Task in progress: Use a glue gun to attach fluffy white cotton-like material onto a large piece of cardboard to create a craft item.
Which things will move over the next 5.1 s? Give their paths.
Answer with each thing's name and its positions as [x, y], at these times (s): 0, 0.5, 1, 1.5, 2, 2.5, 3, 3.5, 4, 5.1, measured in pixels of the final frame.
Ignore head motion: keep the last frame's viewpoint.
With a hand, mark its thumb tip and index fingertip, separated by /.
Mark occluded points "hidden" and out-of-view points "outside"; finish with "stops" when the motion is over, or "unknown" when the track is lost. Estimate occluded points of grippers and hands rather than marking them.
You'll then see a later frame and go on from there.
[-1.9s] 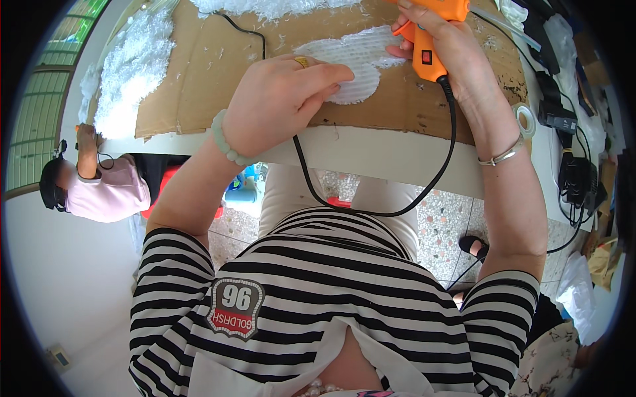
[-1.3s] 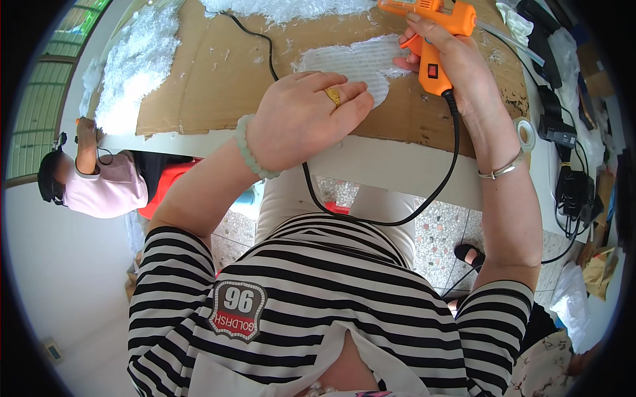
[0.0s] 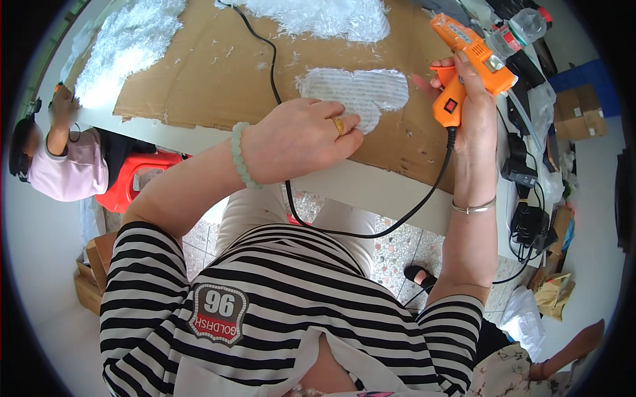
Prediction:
orange glue gun: [471, 62] [454, 61] [454, 59] [458, 58] [448, 60] [429, 79] [415, 102] [414, 103] [416, 101] [396, 91]
left hand: [335, 142]/[347, 133] [327, 141]/[342, 132] [329, 140]/[342, 131] [331, 139]/[344, 130] [336, 149]/[344, 137] [325, 115]/[336, 102] [312, 104]/[328, 98] [309, 102]/[330, 93] [322, 113]/[327, 97] [321, 129]/[324, 113]
right hand: [461, 55]/[445, 51] [443, 58]/[428, 61] [451, 59]/[430, 61] [451, 57]/[435, 52] [455, 77]/[433, 78] [433, 101]/[413, 103] [420, 121]/[397, 125] [419, 125]/[397, 124] [418, 125]/[400, 126] [380, 117]/[388, 104]

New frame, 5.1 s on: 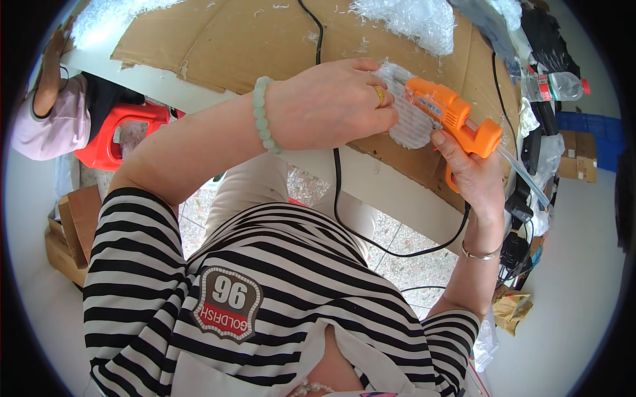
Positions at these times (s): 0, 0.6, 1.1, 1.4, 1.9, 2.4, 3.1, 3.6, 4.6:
orange glue gun: [452, 114] [462, 124] [487, 144] [480, 142] [490, 144] [489, 142] [487, 142] [483, 142] [477, 143]
left hand: [369, 128]/[378, 113] [370, 127]/[379, 112] [374, 121]/[375, 113] [371, 126]/[379, 114] [375, 122]/[376, 112] [377, 121]/[378, 111] [382, 104]/[395, 99] [402, 61]/[396, 58] [407, 81]/[404, 78]
right hand: [433, 135]/[437, 121] [443, 143]/[448, 137] [471, 158]/[475, 153] [462, 155]/[466, 157] [473, 155]/[476, 156] [472, 153]/[475, 154] [470, 154]/[471, 155] [466, 154]/[471, 155] [463, 152]/[468, 151]

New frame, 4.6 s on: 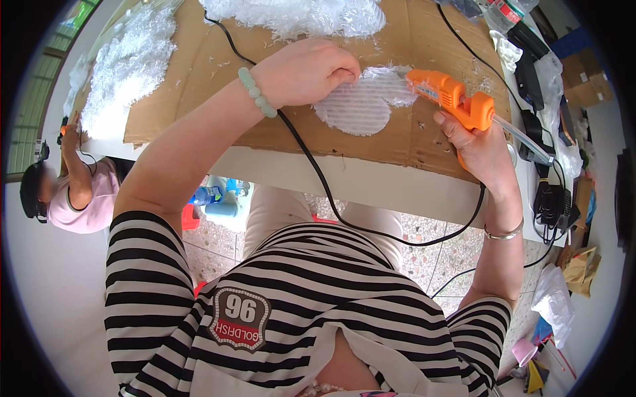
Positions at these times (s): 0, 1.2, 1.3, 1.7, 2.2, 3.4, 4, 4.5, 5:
orange glue gun: [451, 99] [448, 98] [449, 97] [489, 92] [471, 67] [464, 71] [474, 51] [447, 35] [465, 47]
white wing-shaped fabric piece: [362, 100] [370, 102] [371, 102] [382, 102] [362, 98] [371, 104] [347, 86] [341, 88] [361, 82]
left hand: [349, 74]/[348, 73] [364, 79]/[373, 77] [365, 85]/[375, 80] [368, 97]/[383, 89] [385, 64]/[376, 61] [376, 75]/[398, 77] [365, 42]/[373, 46] [353, 49]/[362, 45] [374, 57]/[381, 42]
right hand: [438, 116]/[449, 113] [438, 119]/[444, 113] [439, 120]/[445, 115] [477, 98]/[470, 102] [467, 57]/[444, 64] [460, 66]/[439, 73] [471, 43]/[452, 41] [433, 24]/[418, 31] [439, 59]/[436, 52]

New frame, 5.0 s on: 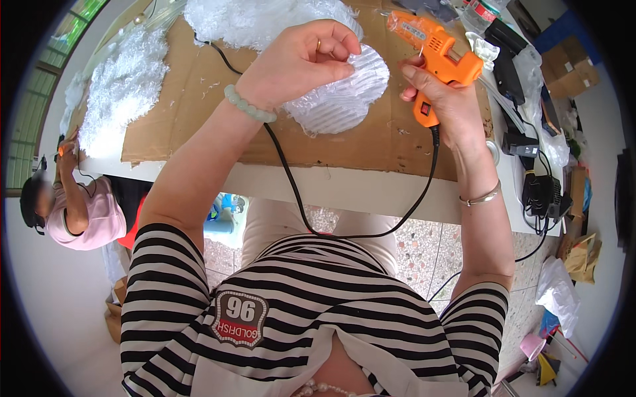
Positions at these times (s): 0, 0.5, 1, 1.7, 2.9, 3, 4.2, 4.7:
orange glue gun: [435, 52] [470, 66] [436, 72] [433, 74] [395, 103] [388, 104] [381, 95] [386, 87]
white wing-shaped fabric piece: [340, 94] [337, 112] [336, 121] [328, 110] [328, 110] [328, 110] [327, 93] [329, 89]
left hand: [350, 71]/[355, 56] [364, 92]/[377, 81] [362, 102]/[373, 95] [280, 85]/[280, 84] [312, 188]/[313, 155] [314, 188]/[314, 153] [308, 132]/[319, 122] [309, 131]/[325, 119]
right hand: [411, 66]/[408, 59] [446, 73]/[436, 68] [415, 71]/[405, 67] [415, 75]/[405, 72] [380, 134]/[380, 121] [376, 138]/[376, 125] [367, 126]/[369, 117] [374, 118]/[374, 107]

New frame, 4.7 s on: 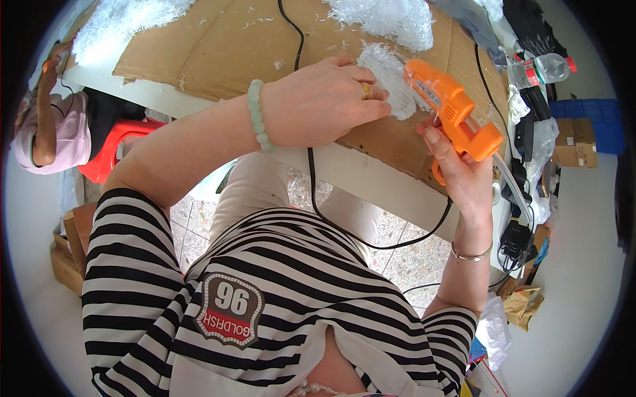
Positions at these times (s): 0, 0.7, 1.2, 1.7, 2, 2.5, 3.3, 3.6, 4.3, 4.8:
orange glue gun: [452, 107] [430, 81] [429, 84] [428, 92] [430, 98] [429, 97] [425, 99] [424, 100] [456, 122] [427, 104]
left hand: [356, 110]/[377, 106] [352, 125]/[377, 117] [357, 121]/[368, 117] [351, 120]/[363, 110] [347, 119]/[364, 110] [348, 36]/[352, 35] [348, 43]/[348, 40] [357, 58]/[354, 55] [354, 53]/[356, 47] [351, 77]/[346, 60]
right hand: [432, 129]/[431, 117] [415, 99]/[420, 90] [412, 104]/[417, 102] [413, 113]/[420, 110] [415, 119]/[422, 118] [416, 118]/[419, 120] [412, 119]/[414, 119] [411, 120]/[413, 120] [441, 142]/[440, 136] [412, 125]/[415, 120]

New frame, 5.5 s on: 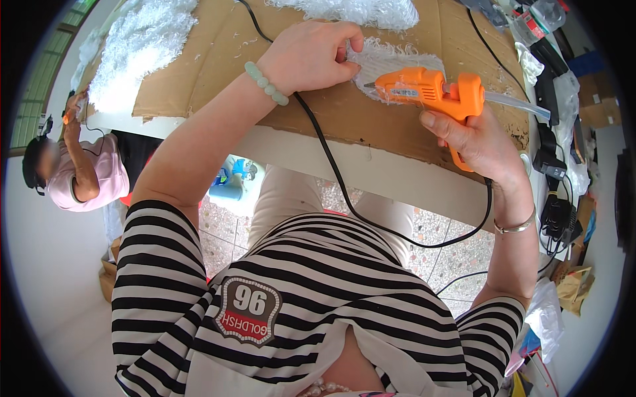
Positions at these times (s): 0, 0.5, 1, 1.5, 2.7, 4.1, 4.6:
orange glue gun: [432, 91] [434, 93] [437, 93] [455, 100] [443, 43] [465, 109] [466, 118]
left hand: [352, 66]/[351, 49] [327, 28]/[330, 33] [330, 98]/[350, 91] [348, 67]/[364, 58] [360, 104]/[367, 98] [359, 106]/[369, 99] [355, 100]/[373, 97]
right hand: [422, 118]/[431, 109] [426, 119]/[430, 110] [426, 120]/[428, 109] [445, 127]/[446, 114] [434, 41]/[413, 35] [451, 133]/[457, 130] [449, 144]/[457, 137]

